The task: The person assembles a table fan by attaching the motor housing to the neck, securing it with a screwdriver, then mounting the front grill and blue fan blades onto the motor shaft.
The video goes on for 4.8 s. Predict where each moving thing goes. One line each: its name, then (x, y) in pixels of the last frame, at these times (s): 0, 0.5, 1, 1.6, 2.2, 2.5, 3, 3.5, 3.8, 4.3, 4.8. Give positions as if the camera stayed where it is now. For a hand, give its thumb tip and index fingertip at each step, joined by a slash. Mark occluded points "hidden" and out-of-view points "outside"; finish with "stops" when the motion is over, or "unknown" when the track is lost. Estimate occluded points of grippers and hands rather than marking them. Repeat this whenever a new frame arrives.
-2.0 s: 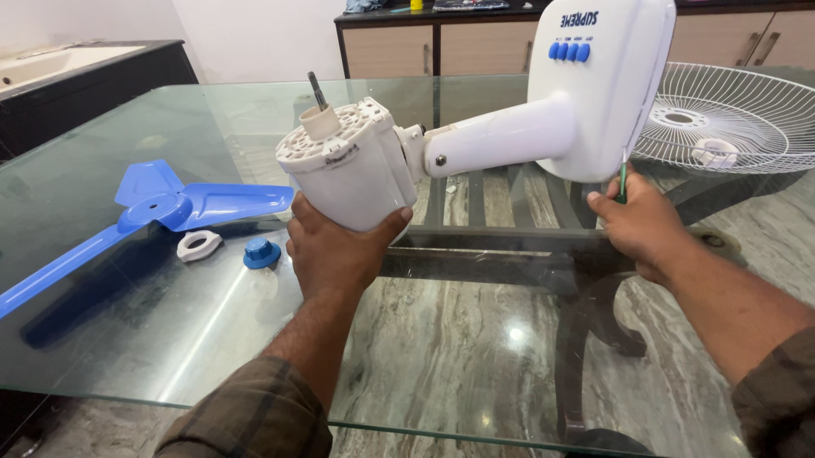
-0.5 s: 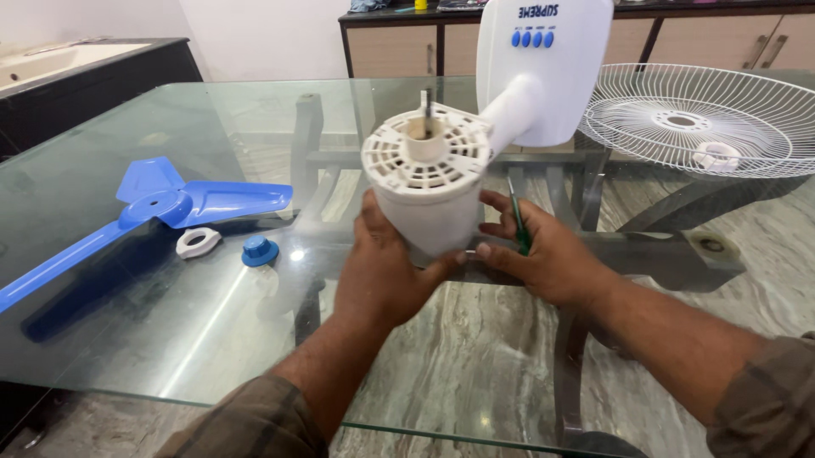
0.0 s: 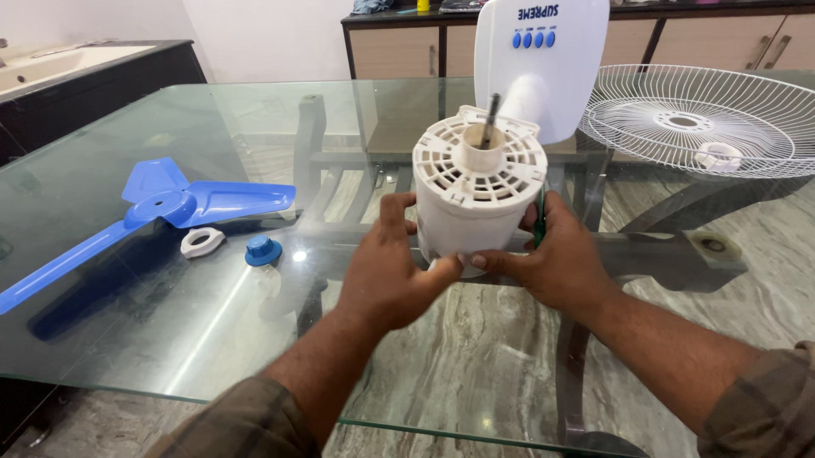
white table fan body: (490, 155) (478, 151) (483, 152) (482, 153) (465, 148) (464, 149) (463, 136) stops
green screwdriver: (541, 216) (539, 213) (536, 219) (532, 223) (537, 214) (530, 214) (527, 209) (534, 210) (572, 193) (649, 181) (709, 172)
left hand: (455, 262)/(408, 201) (453, 222)/(425, 179) (460, 216)/(432, 180) (475, 241)/(450, 182) (491, 234)/(431, 193) (484, 231)/(436, 190) (475, 225)/(422, 181) (478, 238)/(416, 177) (480, 242)/(422, 183) (461, 228)/(407, 177) (457, 227)/(411, 177)
right hand: (477, 260)/(512, 215) (487, 240)/(512, 214) (492, 246)/(513, 225) (495, 241)/(505, 224) (499, 229)/(526, 238) (497, 228)/(520, 240) (488, 224)/(517, 235) (503, 217)/(525, 237) (554, 191)/(538, 214) (642, 180)/(709, 136) (665, 202)/(711, 179)

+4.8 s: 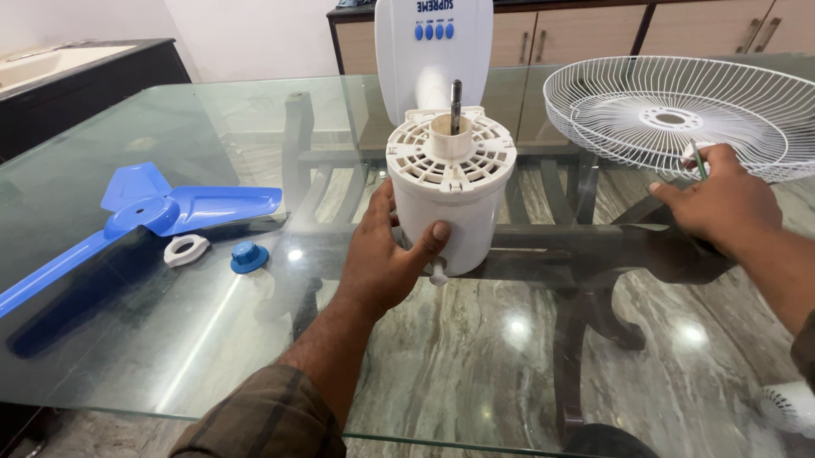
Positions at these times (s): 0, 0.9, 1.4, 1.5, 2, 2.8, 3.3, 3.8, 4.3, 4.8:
green screwdriver: (699, 162) (555, 255) (656, 159) (651, 182) (721, 138) hidden hidden hidden (659, 125) (660, 138)
white wire fan grill: (670, 118) (649, 168) (641, 166) (641, 166) (641, 166) (644, 167) (728, 57) (612, 54) (426, 85) (439, 98)
white plastic lock nut: (695, 153) (695, 153) (639, 217) (635, 213) (706, 160) outside outside outside (618, 120) (610, 132)
left hand: (446, 227)/(399, 177) (444, 217)/(400, 180) (441, 217)/(398, 181) (439, 215)/(396, 182) (384, 189)/(355, 172) (575, 207)/(565, 217) (649, 118)/(588, 109) outside/(384, 6) (136, 69)/(179, 62) (163, 74)/(197, 73)
right hand: (656, 193)/(702, 168) (550, 269)/(580, 203) (617, 205)/(647, 171) (619, 229)/(639, 186) (667, 183)/(722, 158) outside outside outside/(804, 114) (693, 62)/(623, 78) (703, 80)/(634, 108)

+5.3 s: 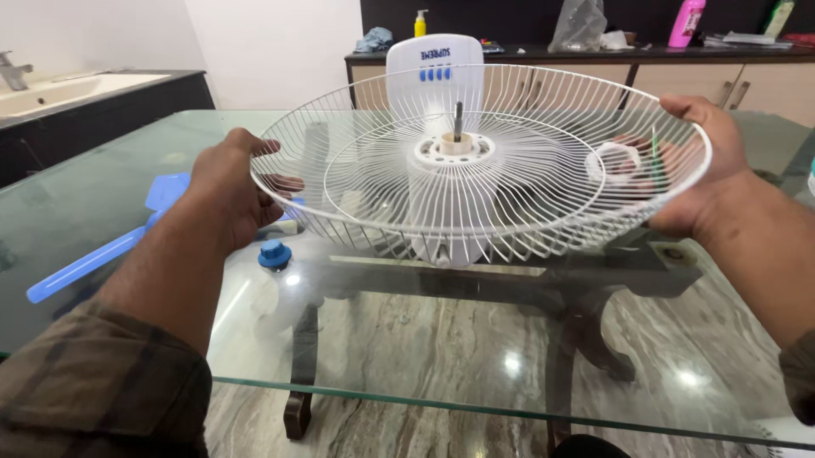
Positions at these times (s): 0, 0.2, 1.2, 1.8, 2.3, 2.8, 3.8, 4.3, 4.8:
green screwdriver: (656, 160) (655, 163) (681, 158) (714, 156) (741, 118) (776, 71) (685, 13) (551, 79) (537, 88)
white wire fan grill: (457, 151) (461, 150) (473, 140) (471, 141) (475, 141) (476, 147) stops
white plastic lock nut: (614, 163) (615, 168) (644, 157) (695, 122) (686, 117) (701, 103) (653, 40) (501, 94) (494, 116)
left hand: (263, 143)/(276, 149) (272, 137)/(283, 146) (286, 116)/(304, 135) (295, 103)/(297, 126) (419, 126)/(419, 82) (483, 165)/(452, 130) (481, 189)/(451, 153) (478, 189)/(450, 153) (481, 189)/(475, 81)
right hand: (660, 100)/(597, 114) (653, 103)/(609, 114) (692, 86)/(616, 111) (707, 79)/(707, 100) (689, 94)/(686, 103) (697, 100)/(728, 74) (632, 80)/(651, 32) (520, 64)/(501, 84) (501, 99)/(509, 111)

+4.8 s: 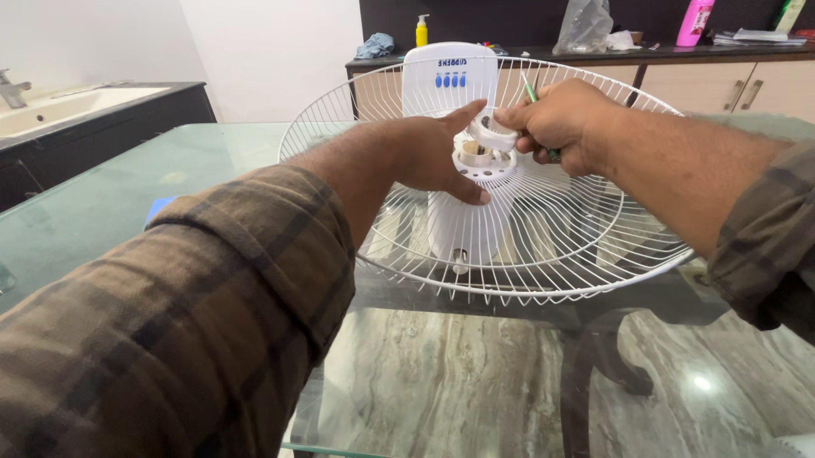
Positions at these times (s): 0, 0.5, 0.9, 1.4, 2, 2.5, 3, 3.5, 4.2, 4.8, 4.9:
green screwdriver: (535, 102) (510, 115) (505, 116) (499, 120) (498, 117) (501, 118) (498, 121) (498, 123) stops
white plastic lock nut: (493, 130) (472, 145) stops
left hand: (483, 205)/(472, 96) (479, 206)/(452, 115) (477, 199)/(442, 123) (476, 201)/(444, 124) (477, 199)/(451, 141) (478, 197)/(440, 131) (478, 200)/(430, 142) (478, 198)/(436, 128) (475, 201)/(449, 146) (477, 200)/(426, 146) (477, 199)/(428, 147)
right hand: (499, 114)/(507, 125) (480, 150)/(482, 135) (480, 156)/(498, 148) (481, 162)/(489, 144) (476, 165)/(490, 142) (477, 164)/(489, 144) (475, 160)/(482, 133) (474, 162)/(482, 129) (465, 156)/(499, 160) (473, 166)/(483, 155) (472, 163)/(479, 146)

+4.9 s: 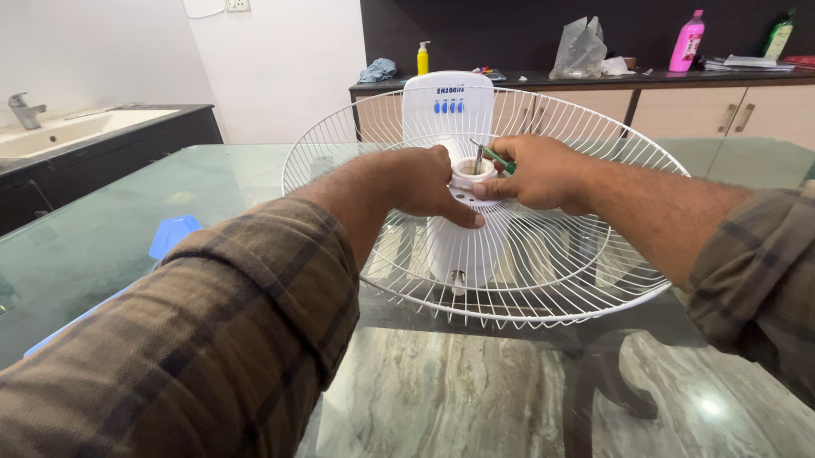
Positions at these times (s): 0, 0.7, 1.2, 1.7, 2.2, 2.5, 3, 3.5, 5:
left hand: (479, 226)/(432, 175) (480, 230)/(440, 191) (480, 227)/(438, 163) (482, 229)/(428, 171) (480, 227)/(436, 158) (483, 228)/(435, 158) (480, 227)/(444, 167) (482, 226)/(434, 157) (477, 222)/(442, 158)
right hand: (474, 191)/(481, 175) (475, 187)/(490, 170) (491, 179)/(483, 165) (495, 184)/(484, 163) (489, 176)/(487, 167) (481, 189)/(490, 177) (482, 184)/(481, 163) (490, 181)/(484, 174) (481, 190)/(497, 182)

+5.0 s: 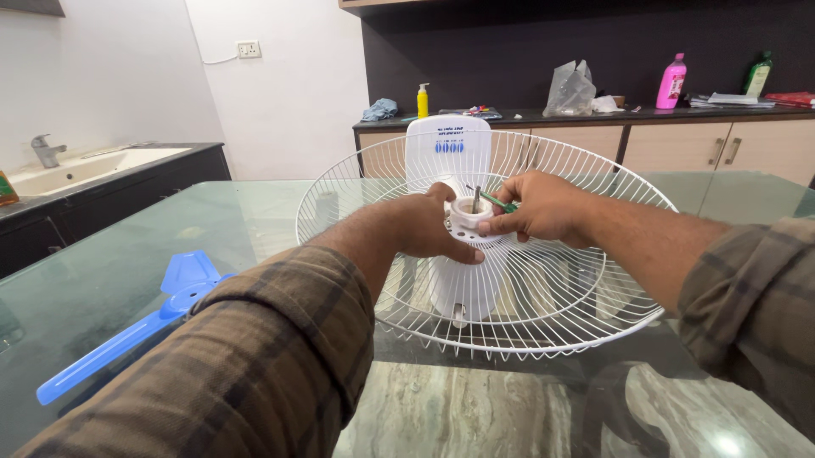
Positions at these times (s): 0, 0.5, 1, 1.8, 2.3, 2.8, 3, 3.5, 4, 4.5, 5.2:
green screwdriver: (495, 201) (526, 187) (492, 173) hidden hidden hidden hidden hidden hidden hidden hidden
left hand: (477, 261)/(442, 199) (480, 262)/(441, 190) (478, 159)/(467, 186) (452, 206)/(430, 174) (464, 226)/(439, 213) (453, 223)/(436, 199) (455, 236)/(435, 195) (454, 251)/(435, 195) (452, 252)/(434, 198) (453, 251)/(440, 205) (452, 247)/(446, 204)
right hand: (480, 230)/(495, 223) (499, 204)/(509, 196) (500, 208)/(499, 172) (485, 233)/(476, 200) (483, 237)/(482, 191) (487, 238)/(481, 205) (488, 237)/(494, 209) (491, 239)/(494, 212) (484, 242)/(472, 191) (491, 240)/(494, 217) (487, 237)/(488, 210)

